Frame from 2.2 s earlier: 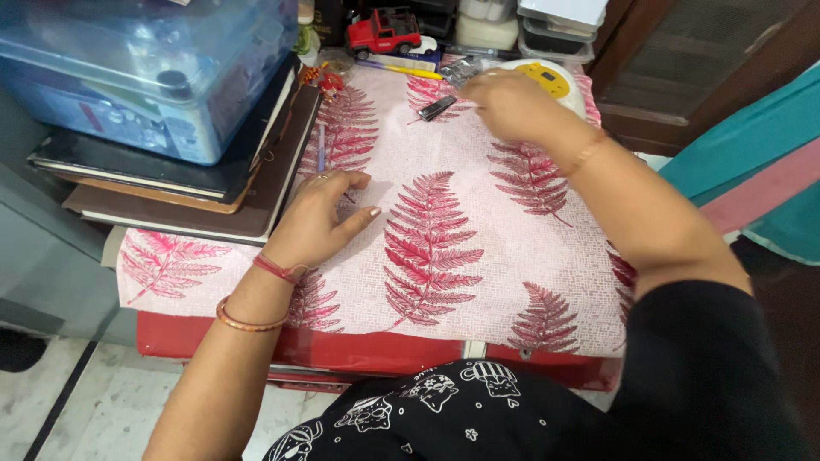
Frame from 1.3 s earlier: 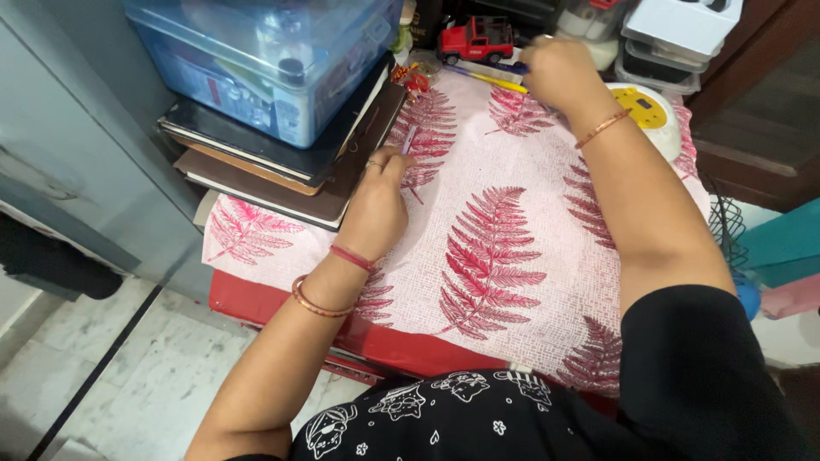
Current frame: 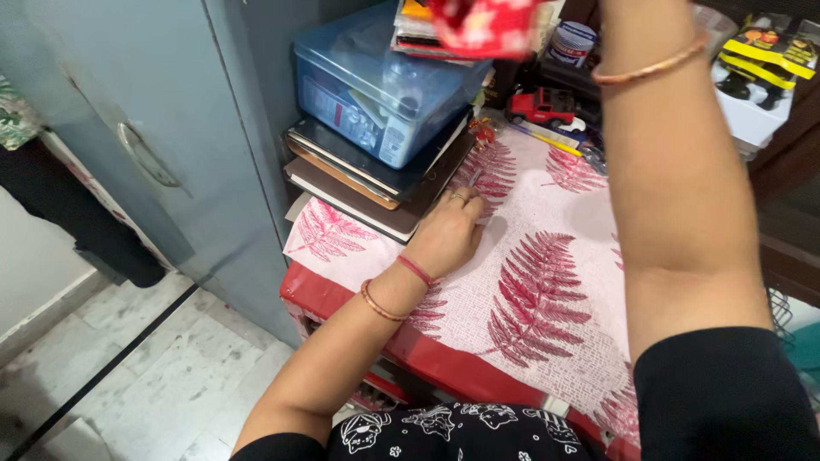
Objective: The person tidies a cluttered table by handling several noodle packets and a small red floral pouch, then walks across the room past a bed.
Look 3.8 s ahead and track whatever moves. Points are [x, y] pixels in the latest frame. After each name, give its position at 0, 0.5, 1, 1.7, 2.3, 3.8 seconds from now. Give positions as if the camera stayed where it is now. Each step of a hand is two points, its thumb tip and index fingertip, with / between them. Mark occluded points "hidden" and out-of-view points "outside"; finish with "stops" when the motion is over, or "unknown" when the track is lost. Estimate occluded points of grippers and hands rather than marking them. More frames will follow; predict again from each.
red floral pouch: [484, 26] [519, 191] [486, 194] [465, 237] outside [387, 54]
stack of noodle packets: [415, 28] [415, 28] [415, 28] [415, 28] outside [399, 9]
blue translucent plastic box: [384, 87] [384, 87] [384, 87] [384, 87] [384, 87] [399, 101]
left hand: [475, 227]/[483, 209] [523, 258]/[487, 164] [466, 201]/[477, 186] [450, 224]/[442, 182] outside [436, 157]/[452, 103]
right hand: [454, 16]/outside [503, 137]/[515, 128] [521, 159]/[507, 140] [493, 157]/[483, 129] outside [506, 38]/[508, 43]

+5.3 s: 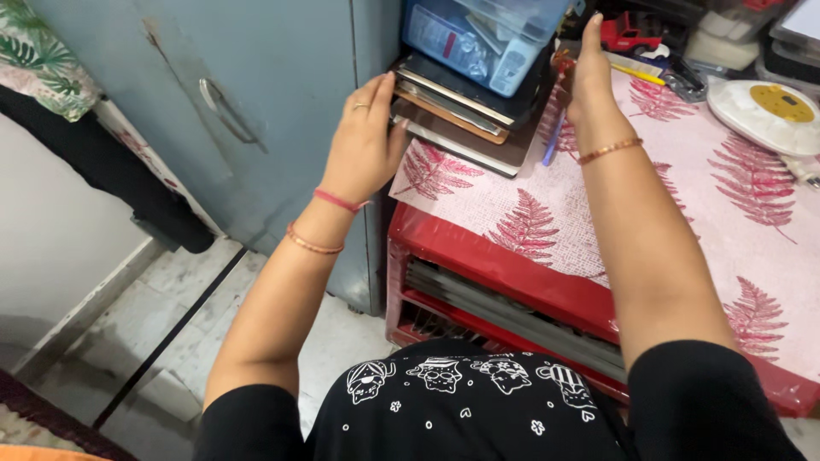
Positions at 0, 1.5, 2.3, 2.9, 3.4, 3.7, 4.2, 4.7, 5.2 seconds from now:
left hand: [401, 125]/[387, 74] [395, 84]/[397, 53] [748, 286]/[749, 238] [790, 327]/[798, 268] [807, 336]/[819, 279] outside outside outside unknown
right hand: [600, 16]/[563, 43] [592, 42]/[570, 53] [749, 271]/[769, 228] [784, 317]/outside outside outside outside outside unknown

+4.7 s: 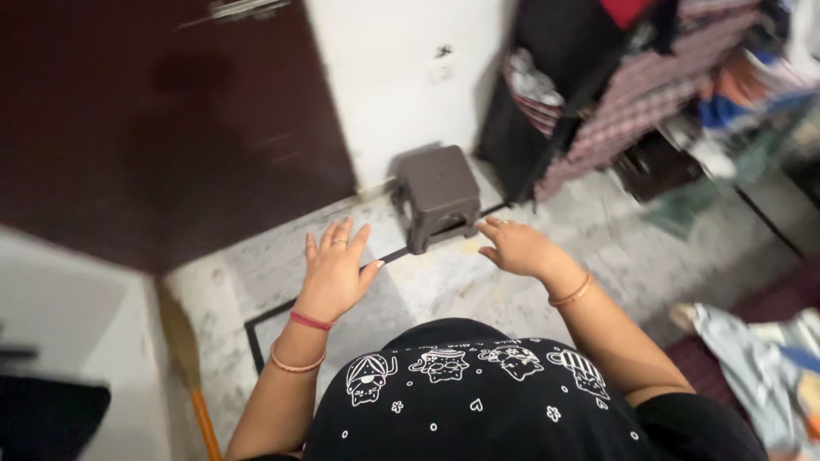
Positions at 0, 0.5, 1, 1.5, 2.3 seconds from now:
left hand: [379, 264]/[365, 227] [530, 250]/[551, 216] [613, 312]/[644, 290] [684, 319]/[719, 298] [678, 302]/[717, 278]
right hand: [483, 253]/[478, 226] [666, 353]/[687, 336] outside outside outside

